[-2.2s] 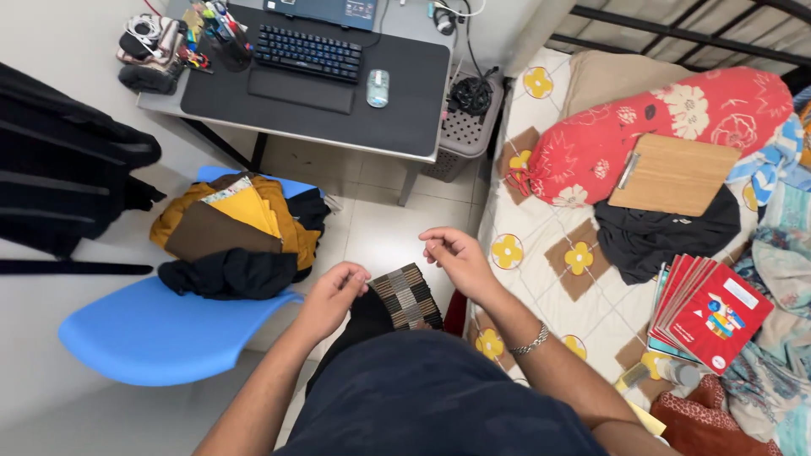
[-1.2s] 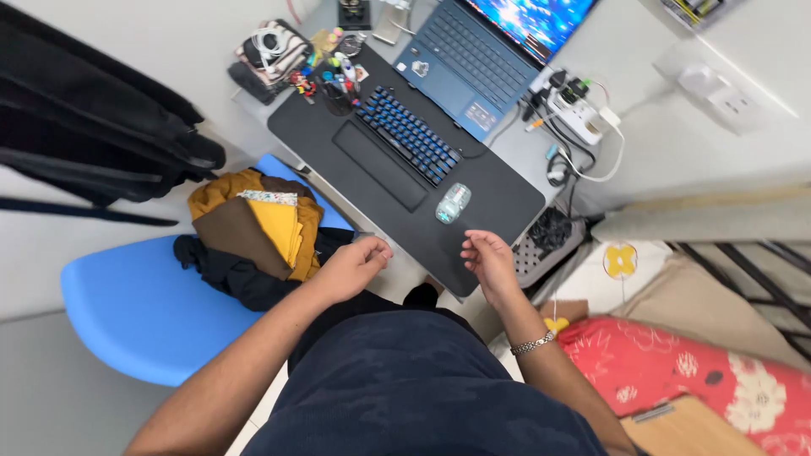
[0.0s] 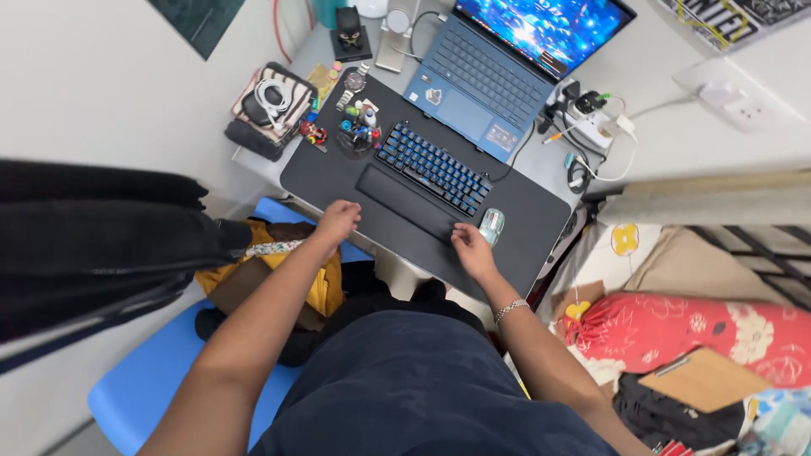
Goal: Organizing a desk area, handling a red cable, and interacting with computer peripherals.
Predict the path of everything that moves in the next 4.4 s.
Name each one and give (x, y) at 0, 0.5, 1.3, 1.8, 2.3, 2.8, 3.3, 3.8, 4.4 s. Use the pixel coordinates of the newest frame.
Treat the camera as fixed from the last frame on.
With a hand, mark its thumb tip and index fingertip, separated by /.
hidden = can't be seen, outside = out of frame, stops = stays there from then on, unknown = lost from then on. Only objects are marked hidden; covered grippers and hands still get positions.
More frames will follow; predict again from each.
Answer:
pen holder full of pens: (359, 130) (359, 130) (367, 121) (362, 123) (361, 117) (317, 117) (280, 133) stops
gold square card: (322, 81) (322, 81) (322, 81) (322, 81) (322, 81) (322, 81) (322, 81) (322, 81) (328, 43)
black wrist rest: (407, 204) (414, 202) (418, 197) (419, 196) (418, 192) (393, 155) stops
left hand: (358, 208)/(360, 211) (372, 188)/(359, 169) (383, 136)/(344, 105) (376, 137)/(344, 109) (374, 133)/(345, 103) (334, 129)/(292, 98) (299, 142)/(254, 117) (298, 154)/(254, 128) (303, 156)/(257, 132)
right hand: (453, 236)/(455, 226) (443, 239)/(462, 220) (446, 237)/(471, 214) (449, 235)/(474, 213) (451, 234)/(475, 211) (448, 214)/(465, 189) (343, 50)/(339, 51) (333, 55)/(324, 28) (334, 41)/(339, 17)

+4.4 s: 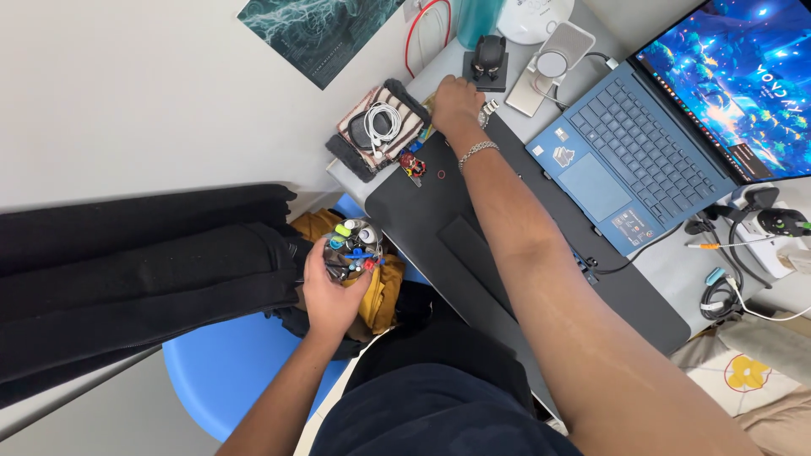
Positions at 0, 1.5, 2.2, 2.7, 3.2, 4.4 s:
pen holder full of pens: (351, 251) (345, 265) (417, 88) (424, 83) (409, 106) (389, 109)
gold square card: (431, 101) (429, 204) stops
left hand: (371, 268)/(327, 237) (369, 278)/(327, 248) (429, 111)/(398, 76) (432, 115)/(385, 77) (363, 304)/(361, 292) (377, 235)/(373, 222)
right hand: (437, 113)/(449, 88) (437, 125)/(434, 125) (468, 230)/(459, 224) (474, 242)/(471, 238) (368, 292)/(365, 288) (385, 128)/(418, 87)

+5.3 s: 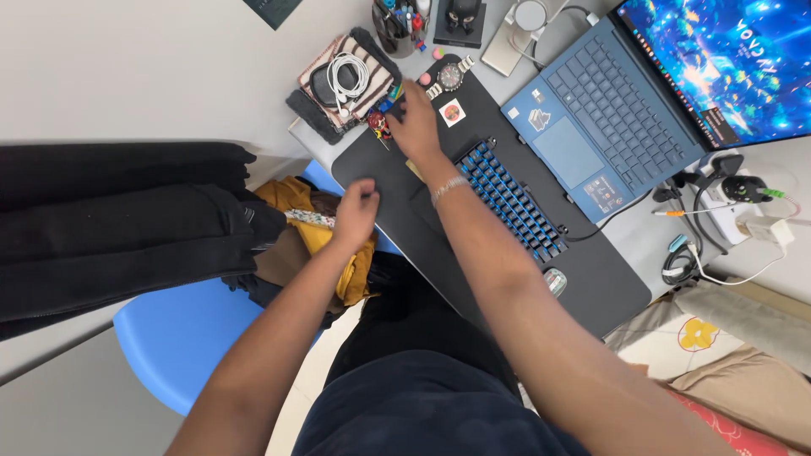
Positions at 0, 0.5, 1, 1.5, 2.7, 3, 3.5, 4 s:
small blue packet: (385, 106) (389, 106) (387, 107) (411, 128) stops
green, yellow and blue eraser: (395, 92) (404, 95) (422, 78) (443, 59) hidden hidden hidden (410, 110)
left hand: (376, 194)/(371, 183) (362, 252)/(361, 247) (365, 251)/(364, 245) (375, 192)/(375, 178) (386, 214)/(389, 181) (389, 216)/(389, 181) stops
right hand: (392, 115)/(404, 80) (395, 111)/(410, 79) (399, 112)/(401, 106) (431, 64)/(435, 41) (414, 19)/(404, 16) (417, 24)/(404, 21) (413, 19)/(398, 13) (420, 110)/(421, 103)

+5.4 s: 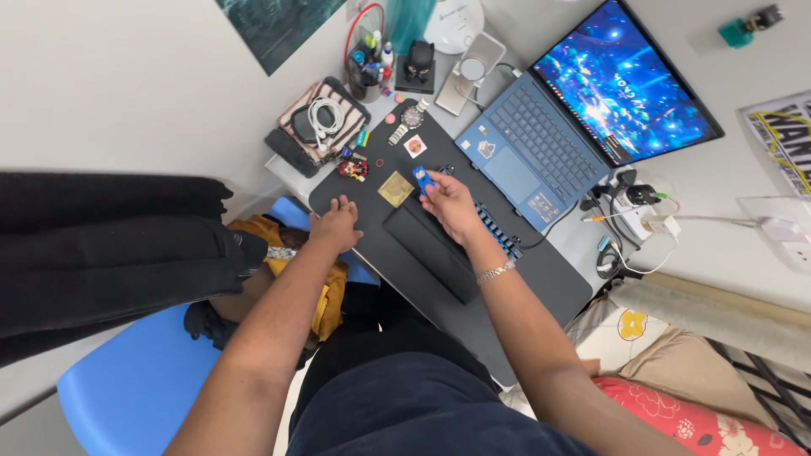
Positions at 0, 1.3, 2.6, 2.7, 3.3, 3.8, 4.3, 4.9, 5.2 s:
small blue packet: (423, 180) (434, 196) (448, 117) (443, 112) (442, 97) (458, 103) stops
red figure keychain with keys: (354, 167) (354, 167) (354, 167) (354, 167) (354, 167) (354, 167) (354, 167) (354, 167) (370, 160)
silver wristwatch: (411, 118) (411, 118) (411, 118) (411, 118) (411, 118) (411, 118) (414, 99) (444, 109) (444, 109)
left hand: (360, 235)/(354, 203) (430, 210)/(432, 211) (393, 223)/(393, 219) (393, 226)/(393, 220) (385, 222)/(388, 220) (385, 222)/(387, 219) (380, 228)/(381, 224) (369, 231)/(369, 228) (358, 232)/(356, 229)
right hand: (427, 189)/(420, 176) (440, 194)/(434, 183) (447, 123)/(447, 120) (443, 119)/(443, 115) (444, 104)/(445, 115) (406, 118)/(433, 96) (409, 101)/(425, 81) (412, 114)/(409, 98) (369, 174)/(373, 144)

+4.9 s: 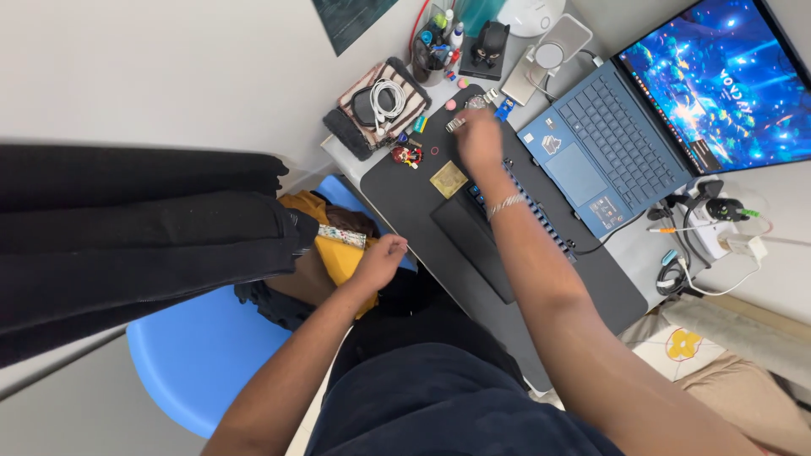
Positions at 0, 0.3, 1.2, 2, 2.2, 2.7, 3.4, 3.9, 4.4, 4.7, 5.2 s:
gold square card: (449, 180) (449, 180) (449, 180) (430, 186) (412, 213) (406, 336) outside outside outside outside outside
red figure keychain with keys: (407, 155) (413, 175) (423, 161) (438, 181) stops
left hand: (404, 246)/(404, 242) (392, 246)/(391, 242) (390, 252)/(389, 249) (397, 253)/(396, 247) (399, 240)/(394, 227) (412, 290)/(412, 280) (282, 450)/(287, 438) outside outside outside outside
right hand: (461, 133)/(460, 116) (410, 190)/(418, 161) (412, 168)/(430, 160) (431, 193)/(441, 178) (418, 218)/(424, 201) (419, 308)/(420, 294) (313, 438)/(307, 432) outside outside outside outside

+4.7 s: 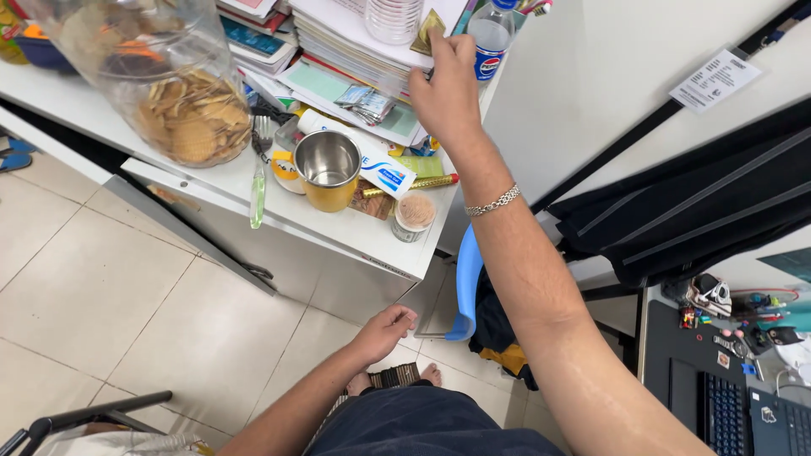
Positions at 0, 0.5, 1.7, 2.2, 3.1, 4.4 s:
gold square card: (428, 33) (422, 51) hidden hidden hidden hidden
left hand: (412, 319)/(414, 319) (432, 325)/(437, 328) outside (722, 427)/(737, 422) (682, 393)/(690, 387) (693, 389)/(697, 377)
right hand: (419, 71)/(435, 28) (449, 174)/(453, 140) outside (718, 447)/(755, 452) outside outside

